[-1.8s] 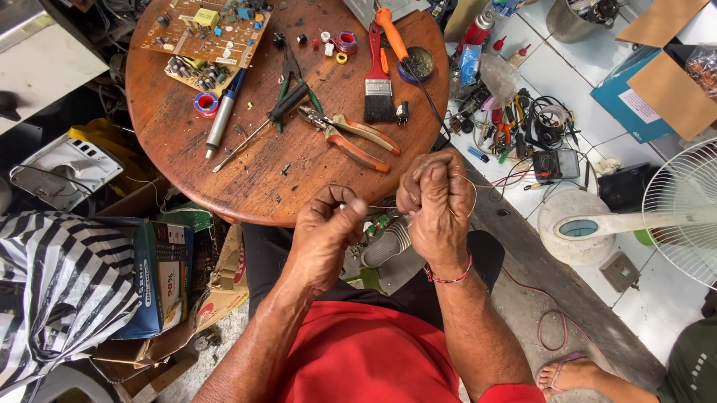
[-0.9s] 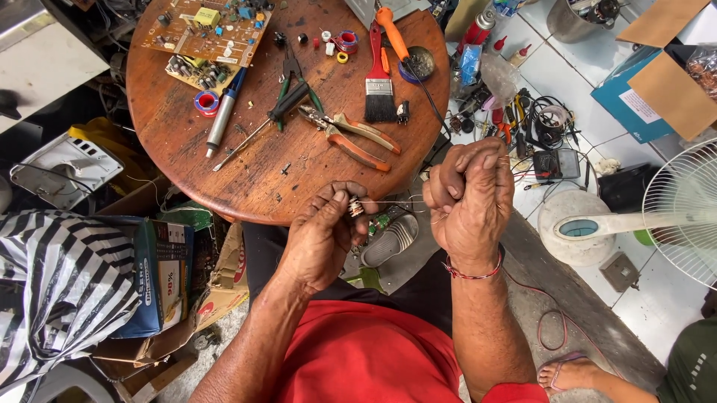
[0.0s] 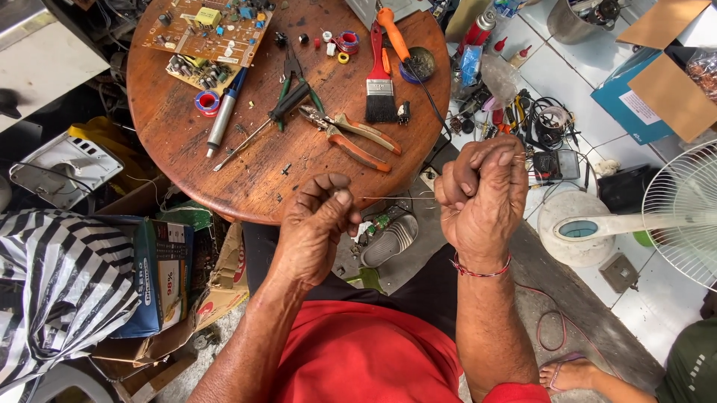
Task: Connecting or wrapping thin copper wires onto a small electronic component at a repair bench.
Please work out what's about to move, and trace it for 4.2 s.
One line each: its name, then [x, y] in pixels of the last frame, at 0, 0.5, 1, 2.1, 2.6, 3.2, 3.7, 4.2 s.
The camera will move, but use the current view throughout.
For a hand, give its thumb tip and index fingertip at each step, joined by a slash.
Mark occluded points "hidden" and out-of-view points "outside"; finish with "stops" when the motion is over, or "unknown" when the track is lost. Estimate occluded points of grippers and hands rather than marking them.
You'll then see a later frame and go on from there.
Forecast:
small white coil bobbin: [348, 199] [343, 193] [336, 188] [337, 201] [335, 201] [344, 204] [349, 207] [352, 214]
thin copper wire bundle: [450, 194] [453, 194] [452, 192] [377, 206] [380, 206] [368, 207] [379, 193] [388, 191]
left hand: [346, 194]/[348, 185] [336, 186]/[340, 178] [330, 186]/[334, 172] [352, 199]/[345, 195] [346, 197]/[342, 194] [336, 189]/[352, 190] [337, 192]/[353, 191] [343, 196]/[351, 193]
right hand: [505, 147]/[482, 163] [506, 147]/[485, 162] [512, 144]/[487, 160] [341, 222]/[351, 193] [356, 204]/[353, 186] [367, 208]/[365, 220] [386, 187]/[374, 202] [400, 186]/[387, 195]

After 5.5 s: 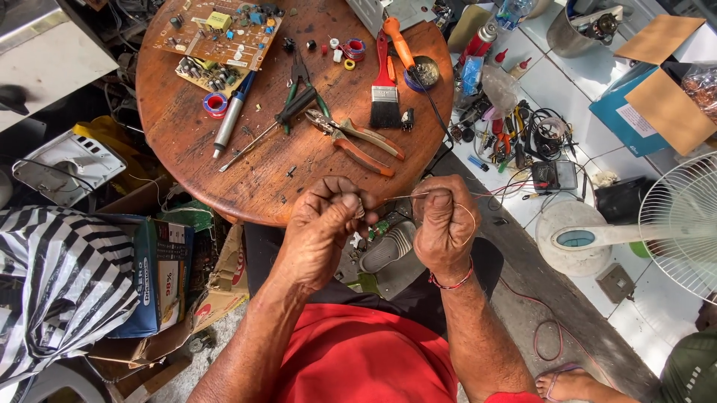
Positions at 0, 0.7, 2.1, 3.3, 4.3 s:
small white coil bobbin: [358, 208] [350, 212] [378, 249] [365, 209] [288, 226]
thin copper wire bundle: [446, 208] [445, 199] [456, 206] [390, 207] hidden
left hand: [354, 197]/[358, 192] [337, 189]/[354, 189] [380, 230]/[383, 260] [351, 203]/[364, 201] [275, 220]/[298, 224]
right hand: [443, 186]/[415, 193] [442, 179]/[419, 187] [513, 184]/[489, 178] [385, 201]/[381, 198] [327, 218]/[327, 213]

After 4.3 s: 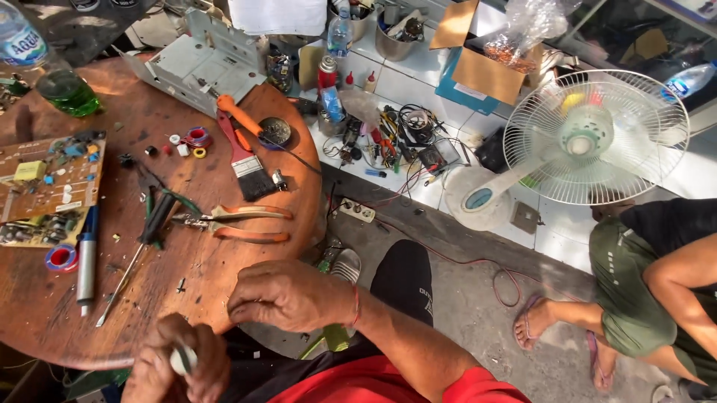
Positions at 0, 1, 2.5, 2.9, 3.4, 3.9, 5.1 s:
small white coil bobbin: [183, 359] [243, 292] [239, 287] [244, 289] [240, 297] [240, 297] [239, 290]
thin copper wire bundle: hidden [303, 293] [317, 286] [291, 281] [283, 294] [289, 296] [273, 299]
left hand: [164, 363]/[196, 349] [229, 287]/[235, 296] [219, 293]/[228, 283] [245, 294]/[232, 296] [240, 304]/[224, 315] [238, 301]/[224, 310] [216, 290]/[226, 295]
right hand: [233, 320]/[235, 313] [282, 294]/[266, 301] [316, 256]/[301, 267] [297, 253]/[284, 260] [254, 294]/[248, 293] [265, 303]/[264, 309] [256, 296]/[253, 299]

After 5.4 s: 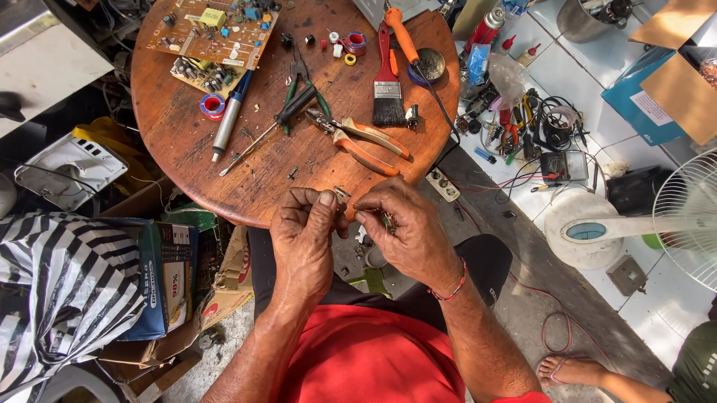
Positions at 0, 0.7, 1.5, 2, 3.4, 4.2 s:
small white coil bobbin: [339, 196] [341, 201] [358, 217] [319, 196] [378, 225] [355, 220]
thin copper wire bundle: [387, 221] [386, 222] [401, 207] [373, 229] [431, 215] [428, 209]
left hand: [331, 193]/[330, 203] [333, 203]/[330, 210] [360, 224]/[345, 218] [309, 197]/[308, 202] [383, 224]/[377, 231] [362, 228]/[362, 213]
right hand: [360, 209]/[354, 205] [354, 209]/[354, 207] [368, 203]/[369, 208] [356, 235]/[349, 226] [436, 169]/[418, 185] [450, 146]/[432, 160]

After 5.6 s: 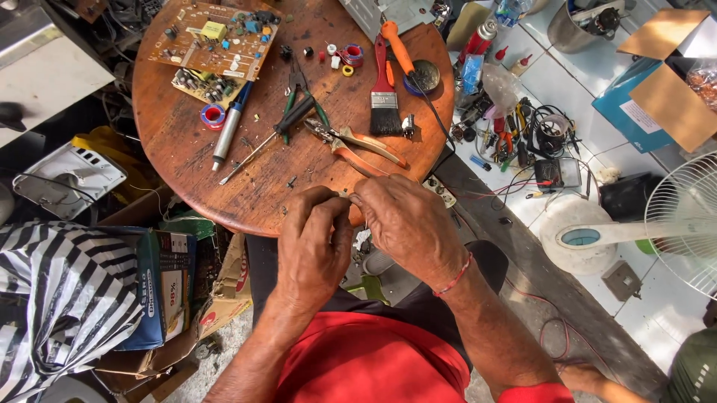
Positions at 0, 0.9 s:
left hand: [338, 208]/[347, 201] [332, 212]/[333, 206]
right hand: [363, 195]/[357, 200] [361, 240]/[363, 250]

